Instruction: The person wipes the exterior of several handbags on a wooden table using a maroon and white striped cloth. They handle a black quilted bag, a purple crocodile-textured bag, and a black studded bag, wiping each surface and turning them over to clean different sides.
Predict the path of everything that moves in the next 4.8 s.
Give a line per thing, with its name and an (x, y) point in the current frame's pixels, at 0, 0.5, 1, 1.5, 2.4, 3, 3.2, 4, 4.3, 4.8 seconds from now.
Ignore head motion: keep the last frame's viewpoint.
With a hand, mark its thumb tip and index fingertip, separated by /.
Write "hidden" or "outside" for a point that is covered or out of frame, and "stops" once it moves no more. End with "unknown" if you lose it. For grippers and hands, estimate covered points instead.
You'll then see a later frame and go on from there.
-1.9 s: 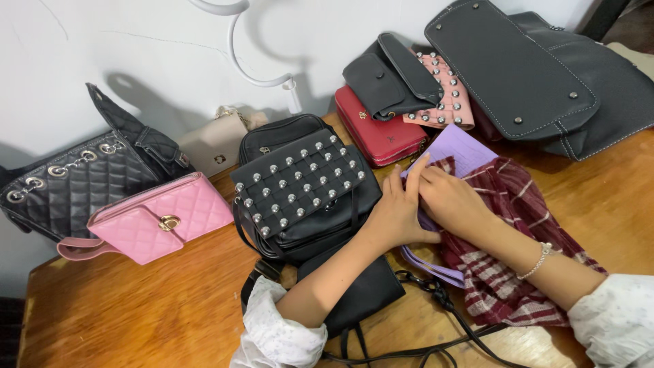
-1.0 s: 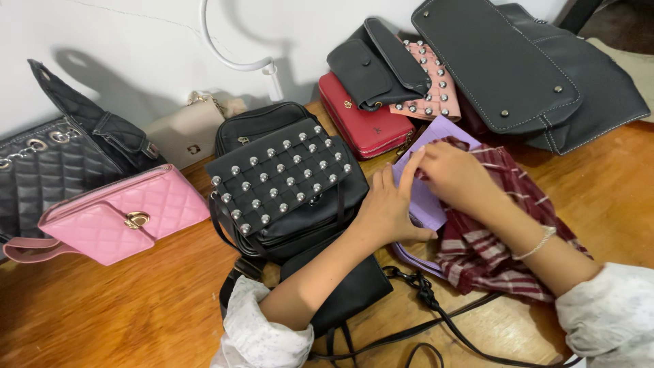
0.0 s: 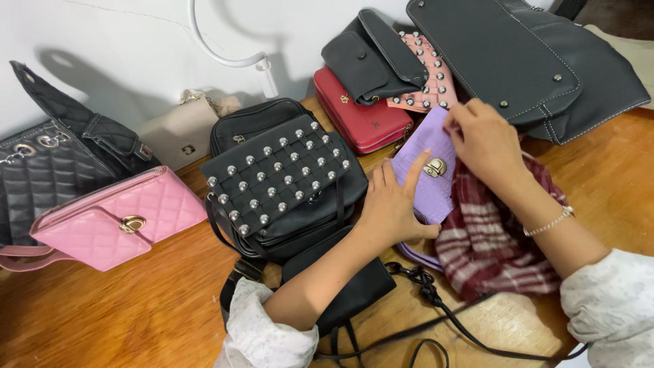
purple crocodile-textured handbag: (433, 164) (435, 161) (431, 160) (432, 158) (445, 154) (447, 154) (428, 165) stops
maroon and white striped cloth: (496, 233) (498, 224) (501, 229) (497, 227) (496, 229) (499, 236) (496, 220) (499, 223) (494, 209) (499, 212)
left hand: (436, 231)/(426, 147) (436, 227)/(425, 149) (435, 230)/(421, 149) (434, 229)/(421, 148) (434, 230)/(414, 138) (432, 228)/(414, 140) (437, 229)/(421, 143) (436, 229)/(410, 145) (435, 227)/(412, 144) (435, 227)/(421, 143)
right hand: (451, 134)/(453, 128) (458, 124)/(462, 122) (441, 146)/(439, 137) (430, 160)/(427, 149) (420, 192)/(409, 176) (438, 205)/(417, 200) (455, 158)/(434, 152) (438, 156)/(431, 144) (440, 151)/(431, 139) (441, 158)/(426, 138)

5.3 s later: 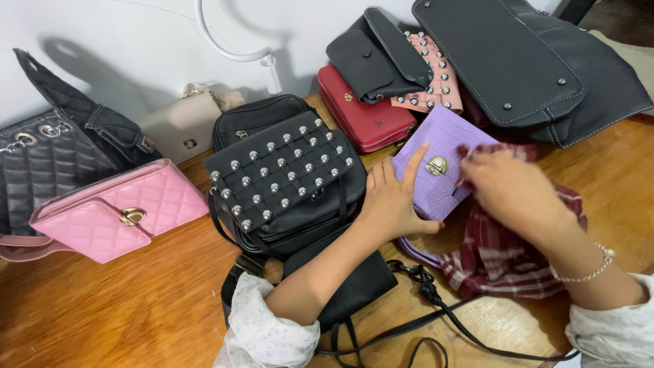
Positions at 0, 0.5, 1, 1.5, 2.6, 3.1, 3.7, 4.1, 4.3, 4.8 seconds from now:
maroon and white striped cloth: (508, 233) (502, 248) (499, 246) (499, 250) (499, 250) (500, 252) stops
right hand: (480, 185)/(466, 168) (422, 200)/(409, 188) (423, 194)/(407, 181) (422, 191)/(404, 174) (423, 200)/(406, 180) (425, 193)/(407, 172) (423, 188)/(410, 170) (410, 185)/(394, 166) (439, 218)/(408, 186) (443, 203)/(416, 198)

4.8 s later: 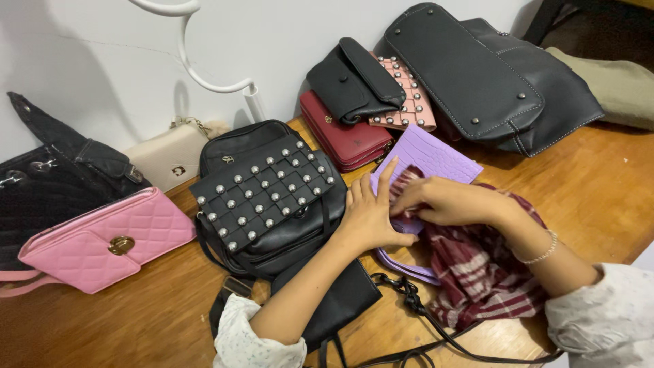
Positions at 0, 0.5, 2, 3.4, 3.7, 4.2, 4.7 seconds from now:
purple crocodile-textured handbag: (425, 169) (419, 173) (429, 159) (377, 198) (379, 203) (378, 200) (374, 199)
maroon and white striped cloth: (480, 258) (485, 251) (510, 180) (475, 227) (476, 209) (460, 218) (461, 222)
left hand: (410, 240)/(390, 158) (414, 240)/(391, 158) (414, 208)/(389, 151) (346, 160)/(339, 141) (357, 179)/(349, 163) (355, 201)/(342, 173) (350, 197)/(335, 168)
right hand: (421, 214)/(396, 211) (437, 196)/(408, 194) (549, 80)/(543, 60) (450, 133)/(447, 122) (489, 126)/(498, 112) (382, 241)/(366, 230) (377, 244)/(361, 235)

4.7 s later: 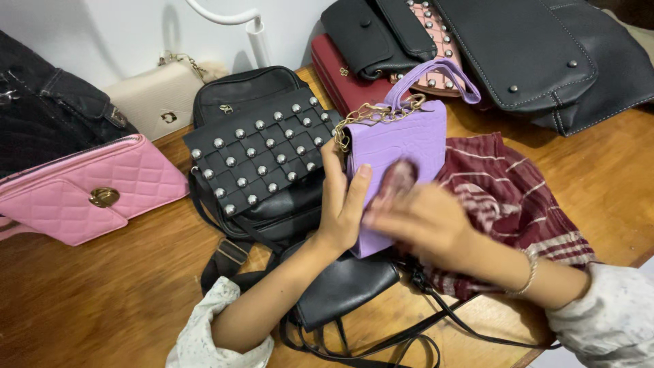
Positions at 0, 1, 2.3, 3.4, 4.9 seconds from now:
purple crocodile-textured handbag: (394, 172) (386, 176) (429, 180) (399, 179) (408, 169)
maroon and white striped cloth: (496, 210) (483, 231) (502, 227) (483, 227) (491, 225)
left hand: (367, 168)/(351, 131) (358, 159)/(347, 131) (382, 178)/(380, 150) (351, 154)/(354, 132) (360, 167)/(360, 138)
right hand: (392, 224)/(375, 212) (414, 148)/(412, 134) (383, 248)/(362, 241) (443, 145)/(441, 139) (405, 206)/(388, 193)

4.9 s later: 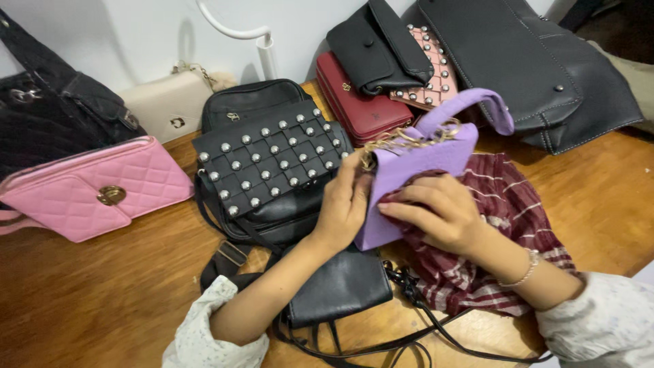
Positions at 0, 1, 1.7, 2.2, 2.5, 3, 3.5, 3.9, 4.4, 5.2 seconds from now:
purple crocodile-textured handbag: (411, 179) (406, 187) (411, 189) (412, 180) (400, 177) (391, 169) (389, 166) (382, 157) (397, 166) (416, 183)
maroon and white striped cloth: (488, 235) (470, 247) (475, 246) (482, 231) (478, 232) (487, 231) (485, 231) (482, 228) (485, 225) (479, 234)
left hand: (365, 175)/(366, 147) (379, 190)/(374, 158) (383, 192)/(376, 162) (378, 188)/(371, 156) (367, 178)/(360, 152) (357, 170)/(348, 146) (354, 169)/(342, 144) (349, 169)/(333, 144) (370, 182)/(354, 159) (391, 201)/(377, 177)
right hand: (406, 215)/(391, 200) (431, 167)/(441, 157) (428, 164)/(437, 159) (400, 203)/(403, 197) (439, 139)/(448, 128) (406, 180)/(408, 169) (398, 217)/(386, 203) (384, 227)/(375, 219) (404, 180)/(404, 171) (449, 127)/(459, 117)

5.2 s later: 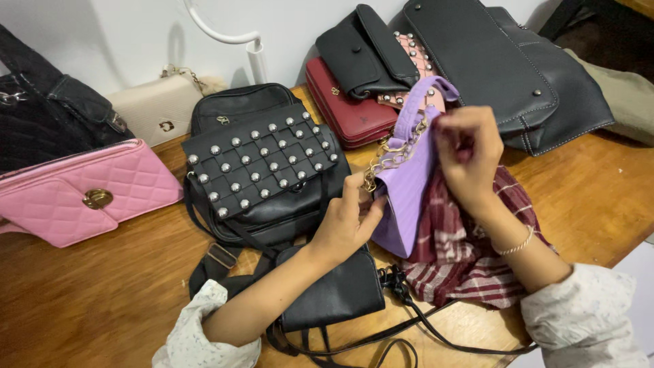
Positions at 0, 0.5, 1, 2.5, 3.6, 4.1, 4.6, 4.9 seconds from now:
purple crocodile-textured handbag: (407, 184) (396, 180) (389, 173) (366, 164) (366, 165) (368, 170) (374, 165) (369, 166)
maroon and white striped cloth: (468, 233) (471, 228) (479, 223) (475, 216) (480, 219) (470, 224) stops
left hand: (382, 203)/(368, 180) (373, 196)/(358, 171) (361, 186)/(346, 161) (335, 170)/(318, 157) (339, 171)/(321, 157) (328, 171)/(315, 161) stops
right hand: (437, 130)/(446, 120) (411, 155)/(414, 151) (401, 193)/(389, 182) (390, 199)/(379, 184) (405, 158)/(406, 147) (412, 152)/(409, 141) (402, 186)/(401, 185) (407, 173)/(401, 167)

